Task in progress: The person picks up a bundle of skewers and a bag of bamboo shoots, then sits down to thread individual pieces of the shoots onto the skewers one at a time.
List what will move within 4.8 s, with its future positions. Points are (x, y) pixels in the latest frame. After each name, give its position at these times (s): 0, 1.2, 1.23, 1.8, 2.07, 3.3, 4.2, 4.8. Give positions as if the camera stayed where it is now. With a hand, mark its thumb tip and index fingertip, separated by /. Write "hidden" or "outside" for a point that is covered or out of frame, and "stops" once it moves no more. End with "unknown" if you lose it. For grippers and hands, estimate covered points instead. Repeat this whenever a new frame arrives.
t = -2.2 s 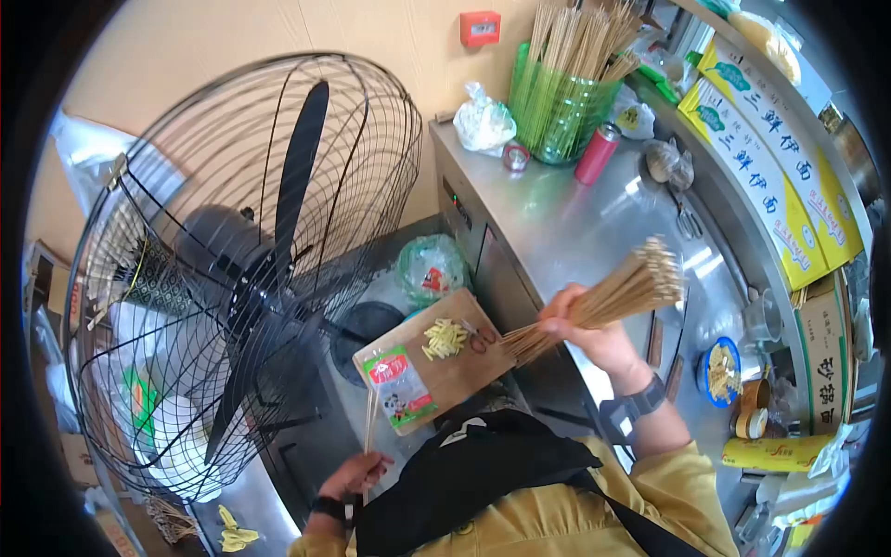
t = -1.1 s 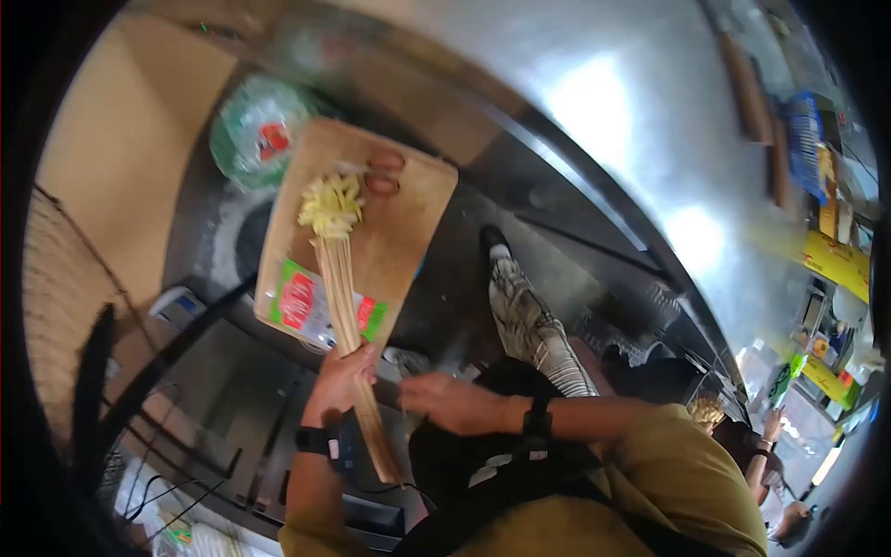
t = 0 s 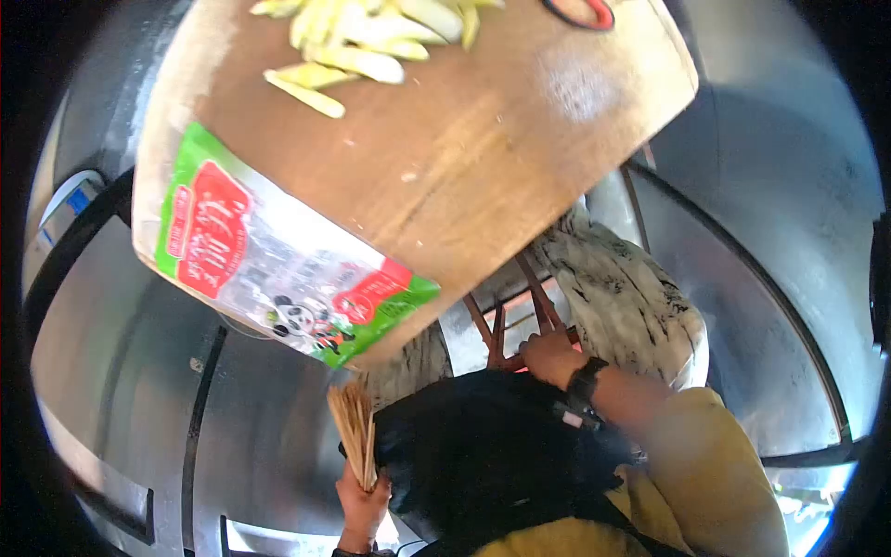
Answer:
bundle of bamboo skewers: (362, 460) (341, 472) (342, 473) (341, 478) (344, 497) (335, 477) (490, 477) (454, 524)
wooden cutting board: (397, 146) (372, 100) (371, 93) (369, 113) (381, 202) stops
left hand: (384, 473)/(373, 463) (364, 475)/(350, 472) (365, 475)/(351, 473) (362, 477)/(346, 473) (363, 492)/(349, 495) (361, 476)/(346, 471) (490, 485)/(487, 483) (480, 521)/(475, 512)
right hand: (531, 361)/(532, 356) (611, 147)/(601, 165) (615, 128)/(605, 151) (582, 167)/(569, 166) (621, 401)/(620, 388) (709, 306)/(707, 306) (655, 404)/(659, 398) (687, 387)/(686, 386)

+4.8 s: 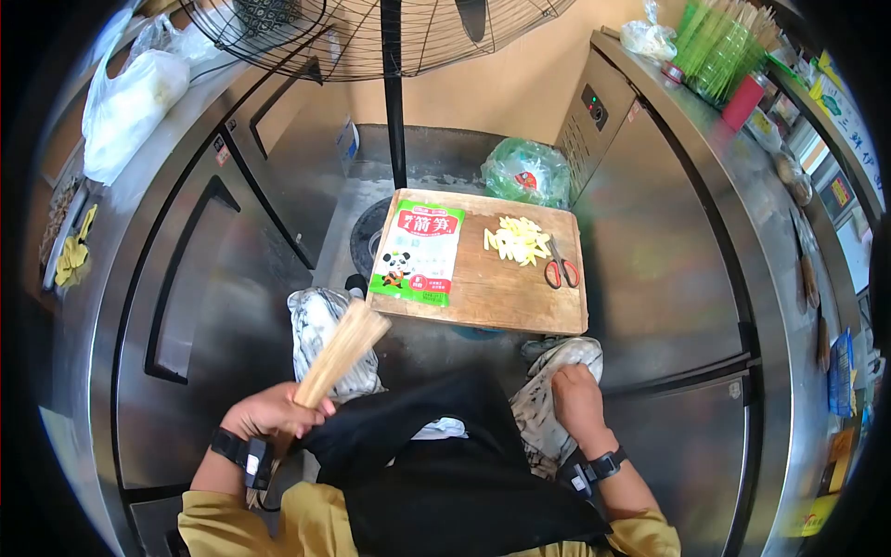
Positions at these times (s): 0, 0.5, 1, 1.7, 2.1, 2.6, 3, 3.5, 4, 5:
bundle of bamboo skewers: (315, 387) (300, 325) (320, 268) (347, 271) (362, 266) (378, 257) (380, 248) (373, 242) (375, 250) (366, 251)
green and red bamboo shoot bag with panda: (419, 253) (419, 253) (419, 253) (414, 248) (421, 243) (440, 252) (443, 246) (441, 234) (423, 223) (419, 264)
left hand: (321, 423)/(328, 413) (324, 326)/(326, 319) (340, 245)/(345, 247) (356, 238)/(354, 243) (376, 237)/(374, 239) (398, 240)/(399, 238) (400, 236)/(402, 234) (390, 228)/(393, 233) (394, 233)/(392, 236) (378, 226)/(395, 222)
right hand: (559, 387)/(559, 385) (547, 458)/(546, 457) (505, 432)/(501, 429) (431, 278)/(445, 277) (440, 288)/(441, 273) (467, 296)/(469, 286) (474, 293)/(477, 287) (472, 281)/(478, 276) (456, 281)/(467, 266) (430, 294)/(436, 280)

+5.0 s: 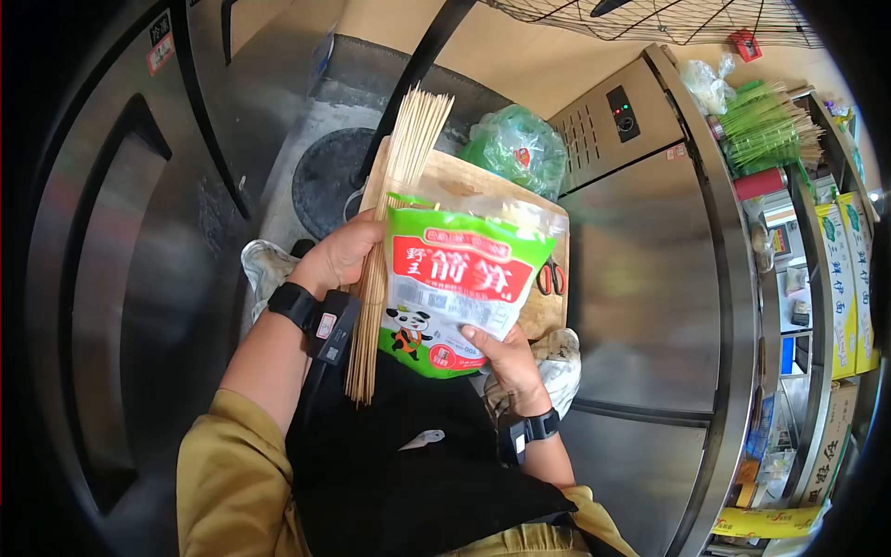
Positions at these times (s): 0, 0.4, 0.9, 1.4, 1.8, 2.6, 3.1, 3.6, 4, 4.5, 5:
bundle of bamboo skewers: (379, 251) (378, 244) (381, 230) (387, 194) (388, 198) (384, 247) (378, 249) (374, 248) (374, 257) (373, 260) (374, 248)
green and red bamboo shoot bag with panda: (457, 285) (523, 267) (540, 288) (534, 291) (536, 297) (536, 286) (562, 281) (612, 297) (684, 327) (761, 229) (552, 183)
left hand: (407, 220)/(424, 213) (412, 227)/(414, 219) (412, 225)/(420, 217) (412, 230)/(420, 222) (412, 230)/(418, 223) (413, 228)/(413, 220) (408, 228)/(406, 218) (402, 229)/(402, 218) (403, 232)/(402, 224) (400, 235)/(400, 226) (399, 238)/(395, 229)
right hand: (471, 330)/(470, 304) (523, 326)/(523, 293) (525, 361)/(526, 312) (527, 362)/(518, 320) (530, 364)/(520, 324) (536, 340)/(526, 308) (560, 330)/(556, 297) (607, 352)/(603, 309) (663, 389)/(660, 343) (751, 267)/(741, 233) (562, 185)/(556, 176)

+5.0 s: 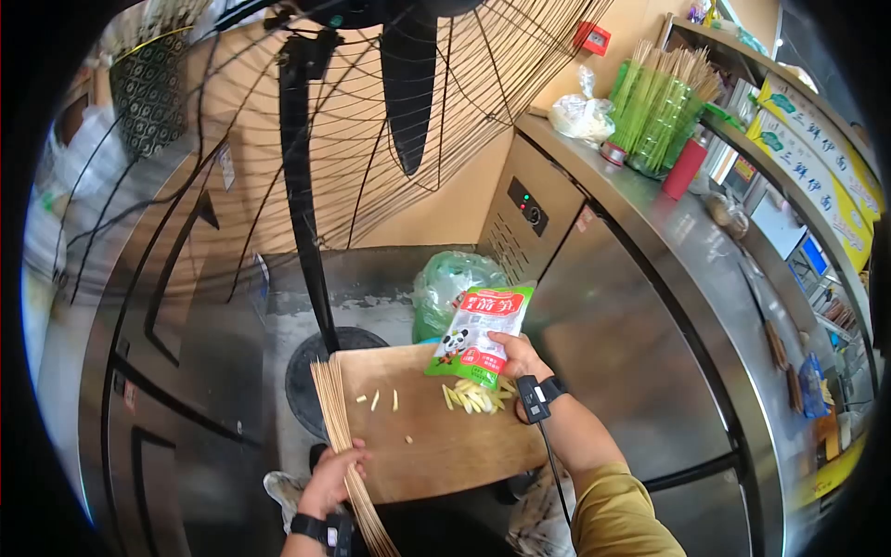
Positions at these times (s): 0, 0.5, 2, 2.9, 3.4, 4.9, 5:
bundle of bamboo skewers: (348, 466) (343, 442) (346, 416) (360, 444) (473, 485) (575, 477) (530, 461)
green and red bamboo shoot bag with panda: (480, 334) (456, 298) (424, 265) (389, 291) stops
left hand: (363, 453)/(359, 445) (361, 442)/(357, 435) (366, 430)/(366, 427) (373, 435)/(371, 436) (486, 500)/(485, 498) (440, 501)/(429, 485) (409, 498)/(401, 488)
right hand: (490, 332)/(484, 323) (480, 316)/(486, 314) (460, 276)/(458, 267) (452, 382)/(449, 382) (470, 465)/(443, 467) (526, 486)/(537, 486) (490, 468)/(501, 470)

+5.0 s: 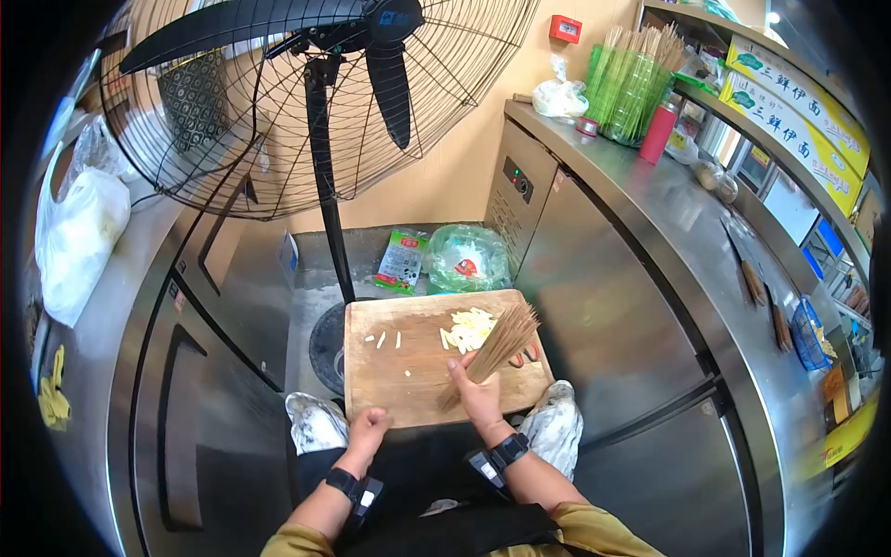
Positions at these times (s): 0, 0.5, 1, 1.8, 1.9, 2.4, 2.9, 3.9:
bundle of bamboo skewers: (487, 359) (351, 406) (347, 410) (406, 423) (414, 430) (412, 443) (380, 425) (334, 412)
left hand: (399, 418)/(393, 411) (371, 407)/(373, 371) (311, 358)/(317, 371) (405, 395)/(409, 415) (414, 404)/(417, 422) (417, 417)/(417, 432) (379, 398)/(384, 416) (321, 375)/(327, 390)
right hand: (452, 361)/(462, 366) (365, 436)/(366, 425) (410, 479)/(414, 468) (450, 451)/(442, 434) (450, 454)/(437, 440) (442, 462)/(438, 455) (456, 489)/(458, 484) (508, 494)/(505, 494)

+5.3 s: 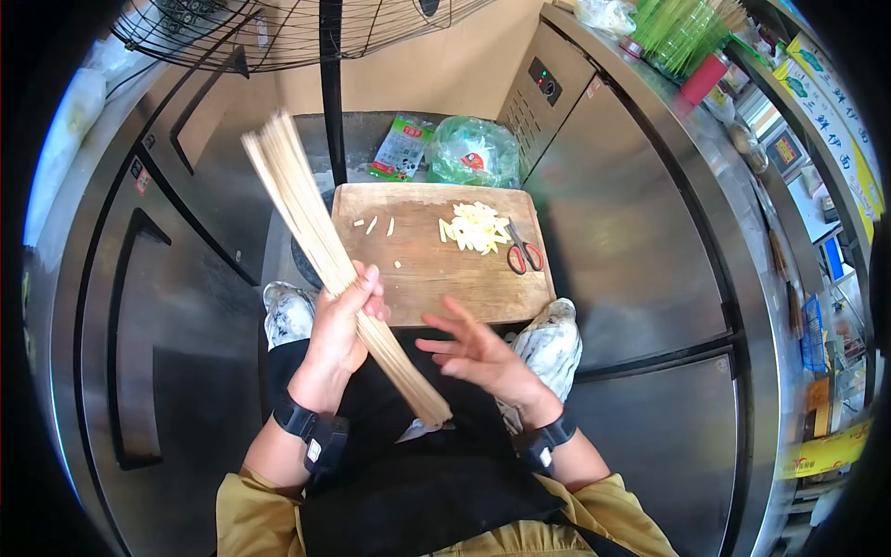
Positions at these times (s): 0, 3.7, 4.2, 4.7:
bundle of bamboo skewers: (345, 284) hidden hidden (429, 337)

